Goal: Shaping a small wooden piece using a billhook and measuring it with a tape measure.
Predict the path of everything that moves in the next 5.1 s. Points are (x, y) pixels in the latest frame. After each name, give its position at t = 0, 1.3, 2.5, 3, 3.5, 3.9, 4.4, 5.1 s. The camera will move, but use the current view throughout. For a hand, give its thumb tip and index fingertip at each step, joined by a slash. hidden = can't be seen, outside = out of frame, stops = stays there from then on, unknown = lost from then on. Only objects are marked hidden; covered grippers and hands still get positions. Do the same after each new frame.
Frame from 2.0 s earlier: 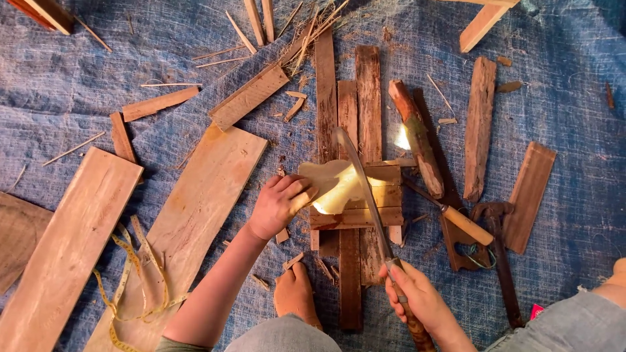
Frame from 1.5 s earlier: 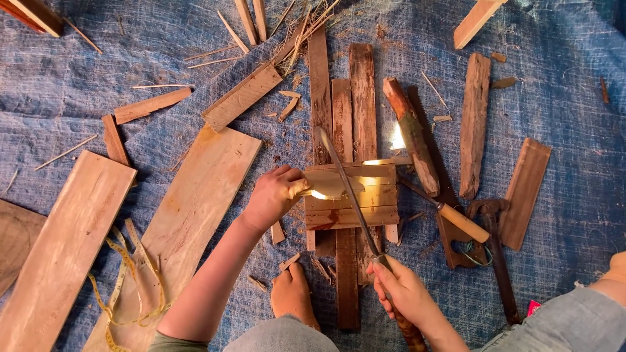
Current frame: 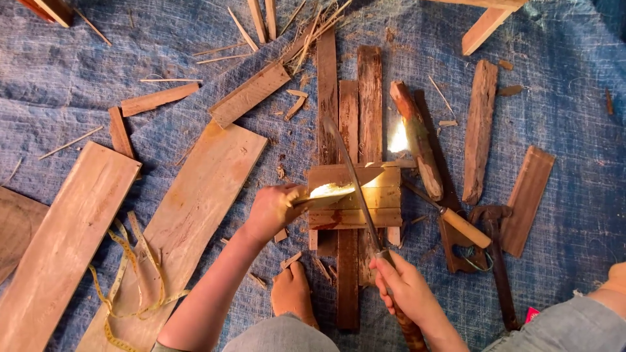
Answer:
pale shaped wooden piece: (323, 197) (329, 203) (327, 195) (324, 197) (344, 180) (360, 190) (365, 190) (354, 184)
long-handled billhook: (379, 249) (376, 249) (371, 245) (369, 253) (399, 243) (378, 143) stops
left hand: (312, 199)/(299, 201) (306, 208)/(306, 201) (312, 203)/(301, 201) (310, 203)/(297, 203) (324, 213)/(330, 206) (336, 218)/(352, 222) (338, 226)/(356, 218) (354, 233)/(315, 170)
right hand: (381, 259)/(369, 269) (376, 261)/(371, 273) (371, 255)/(366, 268) (369, 261)/(368, 272) (395, 248)/(402, 230) (369, 203)/(370, 236) (388, 205)/(378, 209) (369, 212)/(370, 209)

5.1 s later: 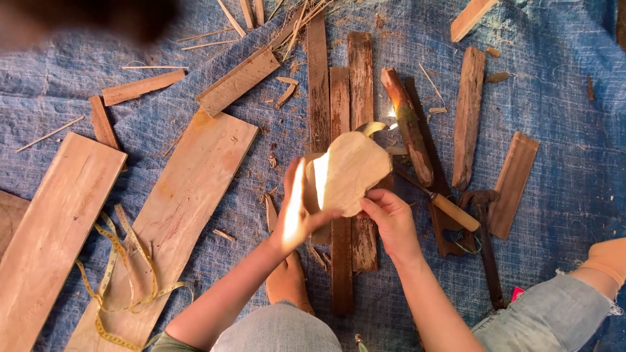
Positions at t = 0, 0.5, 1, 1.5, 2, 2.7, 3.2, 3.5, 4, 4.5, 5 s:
pale shaped wooden piece: (347, 173) (316, 162) (315, 165) (318, 166) (305, 209) (330, 193) (398, 211) (408, 173) (397, 210) (402, 202) (398, 211)
long-handled billhook: (373, 128) (388, 227) (377, 260) (363, 270) (359, 271) (382, 247) (416, 315) stops
left hand: (347, 221)/(308, 159) (308, 183)/(300, 171) (300, 180)/(298, 163) (291, 175)/(286, 143) (278, 219)/(283, 185) (295, 223)/(298, 176) (352, 199)/(325, 136) (368, 231)/(355, 189) (364, 219)/(372, 188) (356, 221)/(361, 194) (373, 216)/(361, 174)
right hand: (362, 202)/(363, 199) (370, 227)/(394, 208) (369, 259)/(361, 250) (348, 276)/(352, 268) (345, 287)/(347, 273) (383, 253)/(390, 235) (440, 220)/(429, 203) (431, 226)/(431, 206) (413, 238)/(413, 218) (417, 242)/(425, 215) (415, 257)/(446, 222)

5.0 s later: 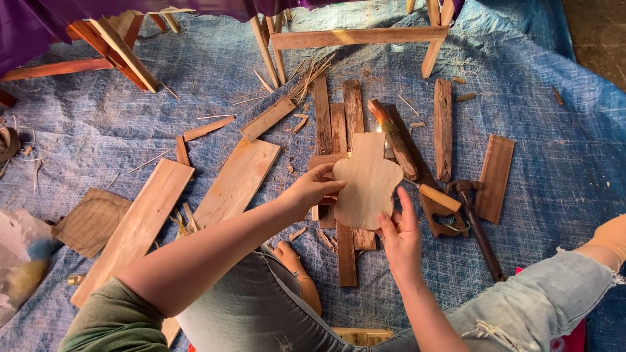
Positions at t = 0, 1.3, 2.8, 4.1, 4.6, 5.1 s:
pale shaped wooden piece: (367, 183) (356, 217) (319, 157) (345, 176) (329, 187) (347, 179)
long-handled billhook: (383, 240) (383, 240) (363, 244) (384, 246) (398, 231) (376, 255)
left hand: (347, 184)/(342, 166) (372, 208)/(374, 190) (310, 166)/(319, 151) (336, 184)/(349, 170) (344, 192)/(353, 184) (338, 185)/(345, 183)
right hand: (385, 215)/(405, 189) (376, 224)/(384, 205) (358, 245)/(357, 255) (380, 257)/(377, 262) (392, 237)/(392, 251) (371, 262)/(371, 272)

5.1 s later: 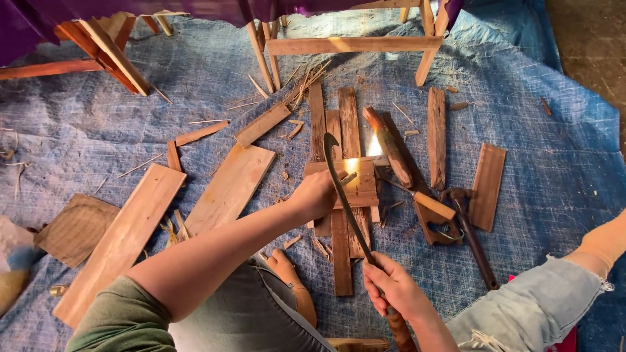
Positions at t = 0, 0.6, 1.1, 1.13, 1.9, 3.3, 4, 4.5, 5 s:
pale shaped wooden piece: (342, 182) (347, 191) (350, 188) (349, 188) (356, 227) (344, 225) (347, 204) (350, 213) (347, 213)
long-handled billhook: (371, 258) (386, 253) (413, 262) (413, 264) (405, 269) stops
left hand: (333, 189)/(340, 186) (339, 196)/(350, 193) (352, 201)/(356, 189) (354, 202)/(359, 180) (371, 227)/(367, 213) (352, 228)/(350, 216) (346, 171)/(349, 154) (352, 179)/(356, 154) (357, 189)/(359, 184)
right hand: (366, 266)/(366, 275) (384, 255)/(381, 260) (405, 264)/(411, 270) (404, 266)/(412, 270) (380, 218)/(377, 208) (379, 228)/(375, 225) (404, 206)/(387, 196) (378, 216)/(382, 195) (389, 210)/(381, 209)

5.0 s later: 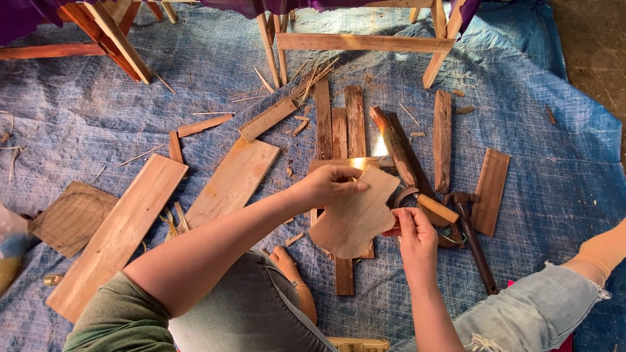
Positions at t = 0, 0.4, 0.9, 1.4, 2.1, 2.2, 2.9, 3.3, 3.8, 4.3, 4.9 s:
pale shaped wooden piece: (355, 213) (364, 210) (377, 195) (373, 201) (319, 214) (322, 212) (343, 194) (345, 199) (347, 197) (353, 201) (357, 199)
long-handled billhook: (404, 198) (404, 198) (404, 198) (404, 198) (414, 277) (416, 277) (418, 271) (414, 269) (412, 271) (414, 272) (418, 280)
left hand: (368, 190)/(369, 185) (366, 184)/(367, 179) (362, 192)/(367, 177) (357, 195)/(364, 180) (316, 202)/(318, 195) (320, 203)/(321, 196) (334, 190)/(329, 167) (350, 205)/(348, 172) (346, 221)/(345, 180) (356, 219)/(352, 184) (339, 226)/(347, 192)
right hand: (397, 212)/(389, 211) (399, 215)/(388, 209) (415, 224)/(409, 199) (413, 220)/(406, 211) (403, 283)/(416, 258) (403, 284)/(417, 261) (406, 280)/(419, 260) (404, 281)/(417, 261) (403, 280)/(416, 264) (404, 282)/(417, 267) (413, 290)/(423, 276)

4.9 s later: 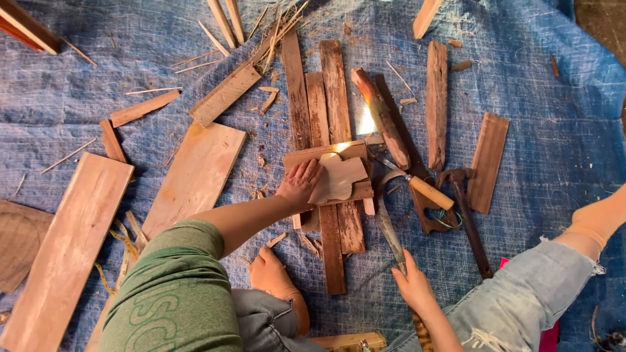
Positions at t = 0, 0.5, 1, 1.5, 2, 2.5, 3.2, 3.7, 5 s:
yellow tape measure: (125, 244) (125, 244) (125, 244) (127, 293) (193, 253) (226, 258) (216, 257) (271, 252) (363, 257)
left hand: (313, 206)/(321, 165) (313, 215)/(328, 185) (248, 273)/(224, 255) (203, 295)/(197, 296) (290, 229)/(299, 216) (184, 247)/(189, 244) outside (323, 264)/(326, 263) (319, 164)/(323, 168)
right hand: (396, 272)/(405, 252) (396, 275)/(404, 255) (396, 276)/(401, 254) (398, 277)/(404, 255) (321, 264)/(323, 241) (392, 252)/(387, 253) (454, 230)/(451, 217) (333, 240)/(328, 235) outside

